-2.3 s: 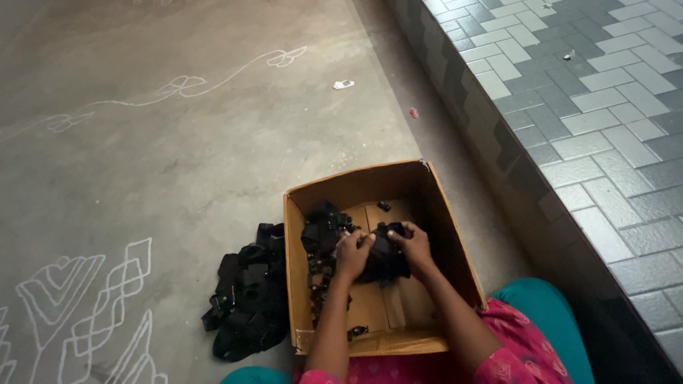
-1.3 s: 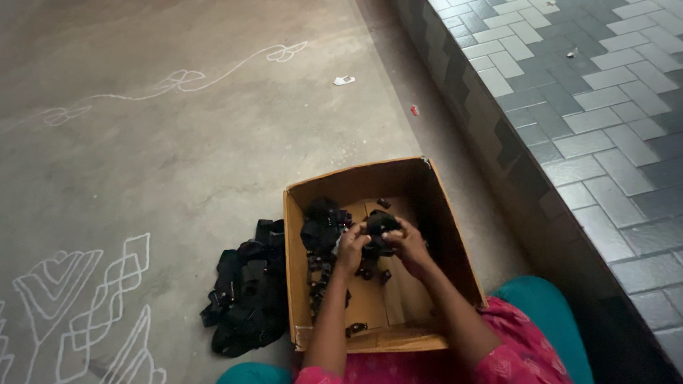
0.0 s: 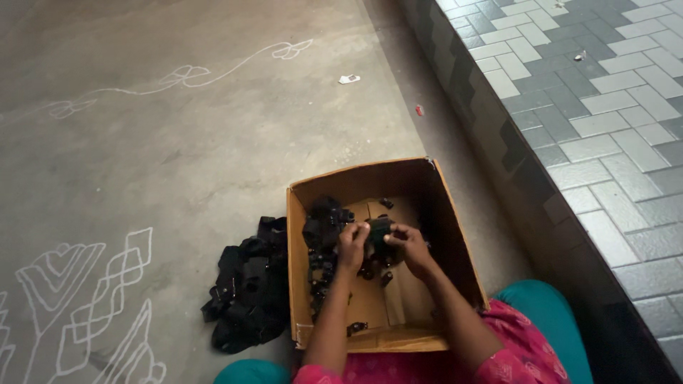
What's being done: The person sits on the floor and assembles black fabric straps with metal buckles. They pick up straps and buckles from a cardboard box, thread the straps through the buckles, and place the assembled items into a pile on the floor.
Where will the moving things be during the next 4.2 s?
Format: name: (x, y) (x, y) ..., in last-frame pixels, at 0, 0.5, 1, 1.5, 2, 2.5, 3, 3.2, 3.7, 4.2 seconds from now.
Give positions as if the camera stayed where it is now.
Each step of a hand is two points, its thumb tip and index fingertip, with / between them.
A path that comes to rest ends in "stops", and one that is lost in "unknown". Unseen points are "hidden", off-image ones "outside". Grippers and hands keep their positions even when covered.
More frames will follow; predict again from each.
black fabric strap with buckles: (380, 241) (391, 254) (385, 256) (390, 262) (390, 262) (392, 265) stops
left hand: (368, 227)/(369, 225) (381, 240)/(386, 227) (377, 237)/(382, 224) (379, 236)/(375, 235) (378, 239)/(374, 231) (378, 244)/(371, 241) (373, 244)/(371, 237) (375, 245)/(371, 236) (382, 246)/(381, 233) (382, 251)/(384, 239)
right hand: (387, 239)/(387, 235) (407, 233)/(399, 229) (390, 237)/(386, 233) (383, 247)/(384, 228) (388, 242)/(387, 223) (384, 249)/(381, 234) (385, 248)/(381, 233) (383, 245)/(379, 233) (391, 236)/(392, 232) (387, 240)/(390, 235)

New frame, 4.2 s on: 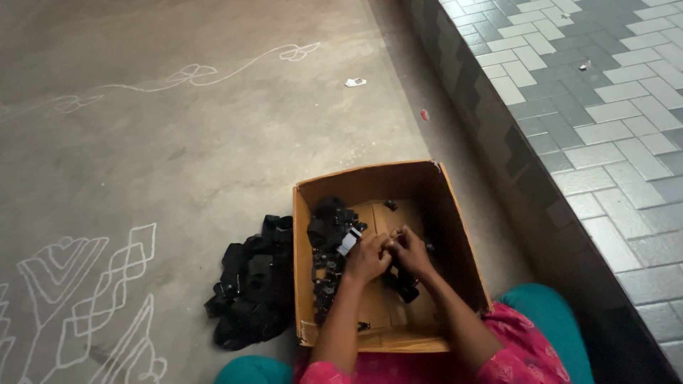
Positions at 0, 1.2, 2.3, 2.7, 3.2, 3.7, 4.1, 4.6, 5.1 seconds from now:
black fabric strap with buckles: (398, 271) (391, 256) (383, 255) (391, 253) (386, 252) (389, 256) (385, 252) (386, 258) (387, 260)
left hand: (386, 253)/(388, 241) (380, 259)/(380, 231) (360, 245)/(366, 228) (381, 246)/(380, 244) (387, 245)/(382, 238) (391, 258)/(379, 254) (383, 243)/(377, 235) stops
right hand: (391, 242)/(394, 237) (396, 235)/(397, 229) (398, 234)/(401, 223) (406, 230)/(413, 219) (399, 236)/(403, 224) (400, 236)/(405, 226) (404, 230)/(403, 226) (390, 245)/(390, 241) (391, 244)/(394, 233)

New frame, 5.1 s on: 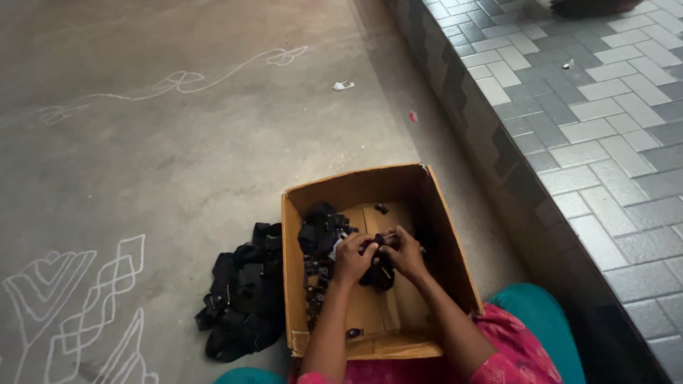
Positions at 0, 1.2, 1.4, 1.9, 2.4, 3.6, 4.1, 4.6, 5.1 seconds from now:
black fabric strap with buckles: (379, 263) (365, 257) (368, 257) (370, 251) (371, 258) (369, 236) (372, 253) (355, 255) (356, 254)
left hand: (376, 245)/(372, 236) (351, 229)/(350, 228) (353, 229)/(351, 227) (351, 243)/(356, 230) (351, 247)/(357, 232) (364, 240)/(357, 223) (365, 236)/(368, 244) (342, 229)/(341, 228) (336, 232)/(343, 234)
right hand: (383, 247)/(385, 235) (373, 260)/(377, 238) (372, 260)/(374, 238) (380, 250)/(380, 231) (385, 253)/(380, 228) (381, 240)/(381, 234) (377, 254)/(378, 245) (368, 270)/(373, 266) (372, 262)/(370, 256)

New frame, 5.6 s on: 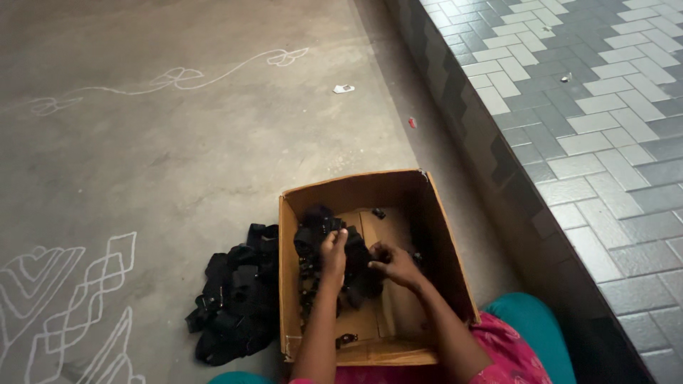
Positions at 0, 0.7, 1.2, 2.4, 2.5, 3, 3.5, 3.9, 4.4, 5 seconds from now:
black fabric strap with buckles: (357, 262) (367, 262) (370, 262) (369, 265) (367, 265) (363, 255) (369, 249) (316, 227) (192, 265) (215, 285)
left hand: (345, 230)/(349, 236) (359, 239)/(355, 236) (372, 249)/(368, 235) (360, 238)/(360, 241) (361, 237)/(363, 240) (354, 235)/(354, 226) (375, 252)/(360, 232) (318, 222)/(306, 209) (181, 259)/(165, 250) (292, 240)/(286, 235)
right hand: (370, 265)/(372, 252) (371, 257)/(378, 238) (382, 250)/(385, 231) (371, 256)/(373, 241) (367, 260)/(374, 242) (371, 265)/(371, 249) (386, 241)/(383, 231) (385, 242)/(384, 239) (378, 253)/(376, 251) (375, 262)/(373, 258)

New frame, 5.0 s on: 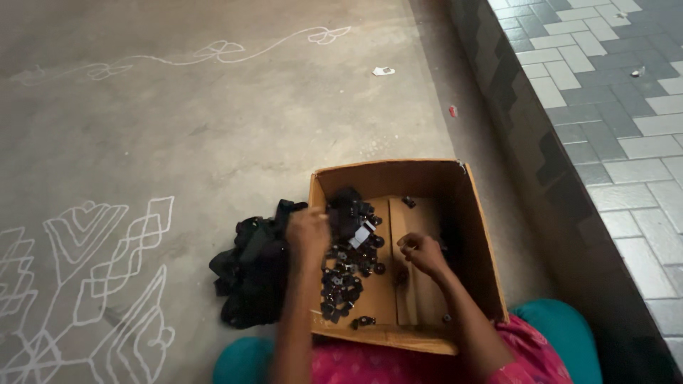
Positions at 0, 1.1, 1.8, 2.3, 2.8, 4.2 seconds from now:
black fabric strap with buckles: (345, 212) (368, 213) (403, 229) (399, 224) (394, 224) (398, 231)
left hand: (323, 218)/(317, 212) (361, 214)/(361, 202) (405, 254)/(393, 227) (381, 223)/(373, 209) (381, 219)/(375, 210) (386, 226)/(381, 217)
right hand: (403, 248)/(401, 244) (401, 240)/(400, 231) (409, 235)/(409, 217) (410, 225)/(404, 218) (413, 233)/(402, 212) (407, 230)/(407, 226)

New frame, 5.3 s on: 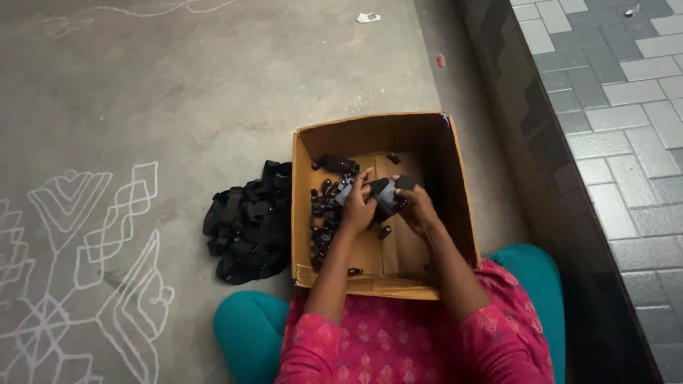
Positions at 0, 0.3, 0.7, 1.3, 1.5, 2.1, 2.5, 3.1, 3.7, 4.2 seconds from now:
black fabric strap with buckles: (388, 196) (392, 198) (391, 196) (388, 192) (385, 194) (392, 193) (385, 187) (390, 179) (387, 189) (386, 195)
left hand: (374, 199)/(370, 168) (381, 205)/(377, 176) (375, 198)/(373, 177) (374, 192)/(365, 171) (370, 193)/(365, 172) (374, 200)/(367, 182) (361, 177)/(356, 170) (367, 186)/(359, 178) (376, 186)/(364, 176) (381, 191)/(373, 179)
right hand: (398, 192)/(393, 178) (396, 190)/(397, 180) (393, 195)/(397, 180) (392, 196)/(397, 179) (392, 196)/(393, 189) (393, 197)/(393, 189) (387, 200)/(386, 190) (390, 200)/(393, 190) (405, 194)/(398, 169) (403, 185)/(400, 187)

